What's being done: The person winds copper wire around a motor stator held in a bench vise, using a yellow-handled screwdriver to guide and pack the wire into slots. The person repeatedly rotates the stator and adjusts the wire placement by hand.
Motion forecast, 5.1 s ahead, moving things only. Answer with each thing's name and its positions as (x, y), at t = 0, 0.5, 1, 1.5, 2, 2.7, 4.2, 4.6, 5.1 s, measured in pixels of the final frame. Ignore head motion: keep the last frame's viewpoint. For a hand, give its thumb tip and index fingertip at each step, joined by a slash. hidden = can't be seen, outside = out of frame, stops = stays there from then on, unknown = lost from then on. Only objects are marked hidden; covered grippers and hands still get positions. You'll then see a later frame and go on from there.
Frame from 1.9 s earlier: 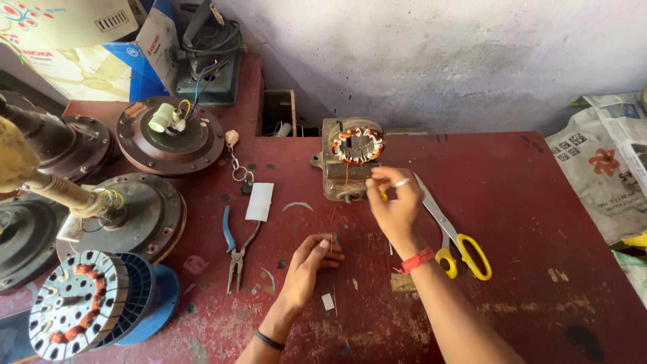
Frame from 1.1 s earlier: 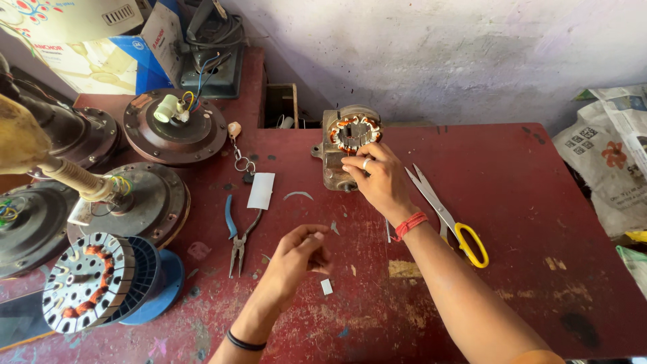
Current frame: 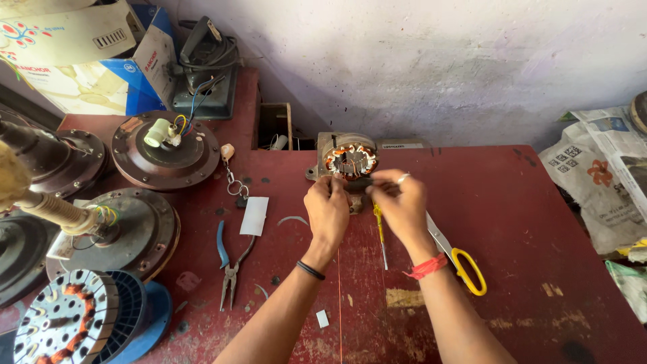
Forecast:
thin copper wire strand: (339, 253) (346, 256) (341, 266) (341, 272) (343, 262) (340, 269) (343, 271) (346, 275) (342, 260)
left hand: (335, 174)/(345, 185) (343, 174)/(354, 187) (346, 176)/(349, 182) (346, 186)/(354, 199) (346, 180)/(356, 201) (344, 175)/(351, 194) (343, 182)/(353, 200) (344, 181)/(357, 199) (342, 184)/(318, 164)
right hand: (370, 189)/(372, 175) (381, 120)/(357, 146) (363, 174)/(348, 162) (355, 177)/(349, 160) (353, 173)/(352, 160) (355, 179)/(348, 162) (353, 180)/(347, 164) (354, 181)/(347, 167) (356, 183)/(352, 170)

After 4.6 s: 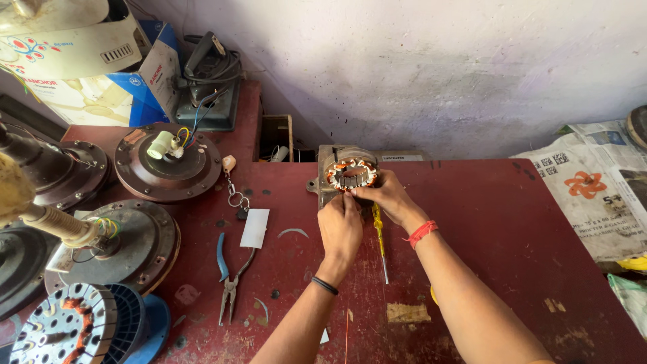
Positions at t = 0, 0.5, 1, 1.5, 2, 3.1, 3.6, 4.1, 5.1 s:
thin copper wire strand: (348, 288) (344, 272) (344, 262) (343, 261) (342, 265) (344, 277) (350, 290) (359, 295) (376, 306)
left hand: (346, 193)/(358, 211) (344, 195)/(320, 175) (353, 191)/(345, 169) (353, 194)/(349, 173) (346, 193)/(348, 177) (352, 195)/(347, 176) (352, 196)/(348, 175) (347, 195)/(344, 177) (345, 188)/(345, 170)
right hand: (355, 192)/(349, 178) (358, 195)/(354, 181) (357, 195)/(354, 177) (357, 194)/(361, 172) (359, 189)/(359, 184) (357, 200)/(357, 185) (345, 277)/(339, 281) outside (351, 201)/(354, 190)

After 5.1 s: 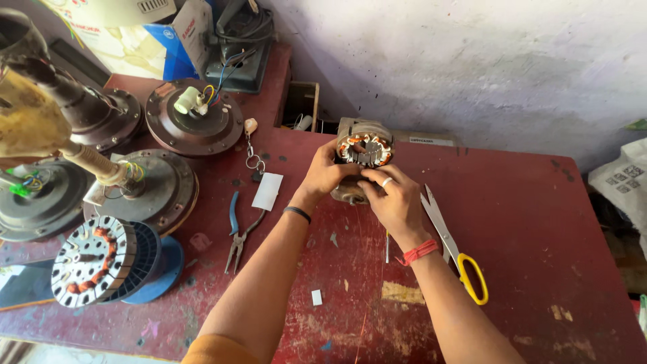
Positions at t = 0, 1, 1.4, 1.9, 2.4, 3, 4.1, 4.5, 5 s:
thin copper wire strand: (370, 288) (362, 223) (386, 259) (370, 248) (363, 181) (362, 181) (358, 171) (358, 172) (309, 274)
left hand: (359, 168)/(361, 149) (361, 169)/(361, 151) (363, 170)/(362, 151) (344, 161)/(321, 142) (337, 223)/(347, 246) (339, 171)/(327, 151) (353, 165)/(356, 179) (355, 165)/(358, 180) (355, 164)/(350, 191)
right hand: (361, 182)/(365, 170) (353, 193)/(355, 191) (391, 197)/(395, 194) (379, 173)/(383, 169) (372, 176)/(377, 174) (377, 178)/(379, 169) (368, 177)/(370, 166) (371, 174)/(371, 165) (353, 197)/(357, 187)

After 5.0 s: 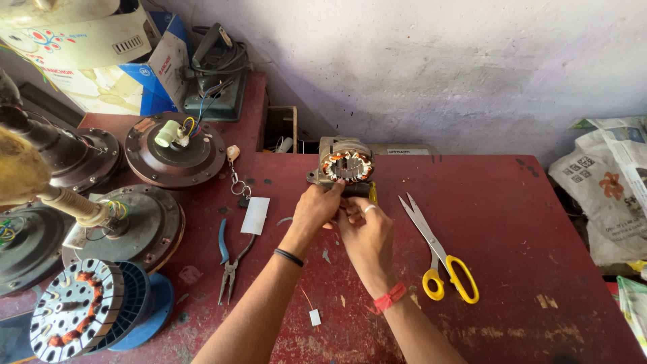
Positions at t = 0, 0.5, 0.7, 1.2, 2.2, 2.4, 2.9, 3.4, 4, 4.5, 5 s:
thin copper wire strand: (305, 293) (306, 295) (305, 296) (314, 231) (336, 199) (336, 207) (341, 218) (341, 220) (340, 226) (295, 317) (295, 317)
left hand: (339, 179)/(337, 206) (334, 182)/(342, 202) (331, 185)/(342, 200) (332, 186)/(333, 149) (346, 190)/(347, 168) stops
right hand: (341, 212)/(344, 202) (336, 200)/(340, 189) (333, 198)/(333, 190) (340, 192)/(343, 185) (340, 202)/(345, 195) (340, 208)/(343, 202) (344, 229)/(345, 222) (343, 231)/(344, 225) (346, 240)/(345, 235) (354, 180)/(363, 158) (355, 184)/(364, 162)

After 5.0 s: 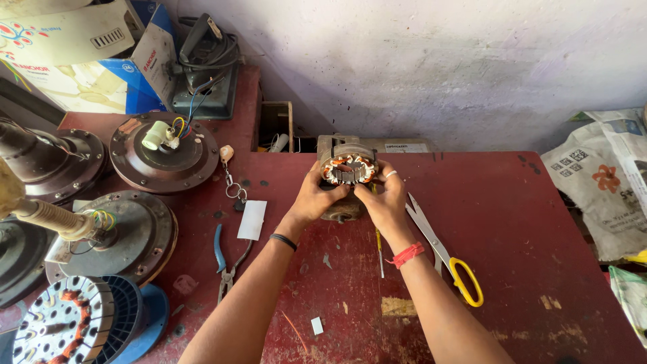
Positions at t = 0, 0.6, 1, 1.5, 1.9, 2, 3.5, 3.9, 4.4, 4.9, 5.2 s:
thin copper wire strand: (294, 331) (294, 331) (338, 214) (334, 300) (327, 289) (326, 289) (344, 261) (338, 244) (345, 206) (358, 266) (356, 263)
left hand: (347, 189)/(348, 171) (348, 188)/(346, 170) (347, 191)/(346, 170) (347, 190)/(346, 170) (347, 189)/(347, 169) (346, 188)/(347, 168) (337, 183)/(344, 170) (346, 186)/(348, 171) (318, 175)/(339, 165) (336, 149)/(349, 160) (340, 160)/(346, 163)
right hand: (357, 187)/(366, 164) (356, 190)/(369, 165) (339, 213)/(340, 214) (338, 342)/(336, 349) (345, 234)/(336, 215) (340, 229)/(333, 213) (347, 196)/(345, 163) (345, 203)/(355, 195) (343, 194)/(347, 189) (343, 191)/(344, 184) (343, 188)/(341, 182)

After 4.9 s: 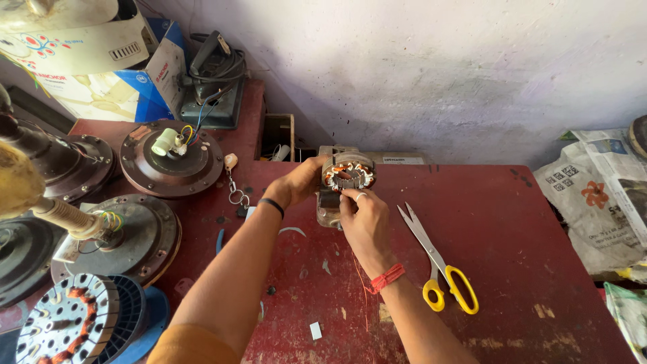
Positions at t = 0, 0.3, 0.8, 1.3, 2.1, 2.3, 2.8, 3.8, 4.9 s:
thin copper wire strand: (357, 268) (355, 265) (355, 269) (355, 269) (359, 265) (359, 266) (358, 263) (350, 288) (352, 226)
left hand: (337, 158)/(349, 169) (340, 169)/(346, 171) (338, 174)/(341, 176) (341, 170)/(346, 169) (343, 167)/(348, 169) (346, 174)/(349, 173) (326, 194)/(338, 181) (352, 196)/(350, 178) (353, 200)/(350, 180)
right hand: (343, 197)/(344, 191) (343, 194)/(342, 188) (342, 202)/(347, 194) (346, 202)/(349, 191) (350, 205)/(349, 190) (349, 206)/(348, 190) (349, 209)/(351, 202) (333, 225)/(336, 217) (355, 224)/(358, 216)

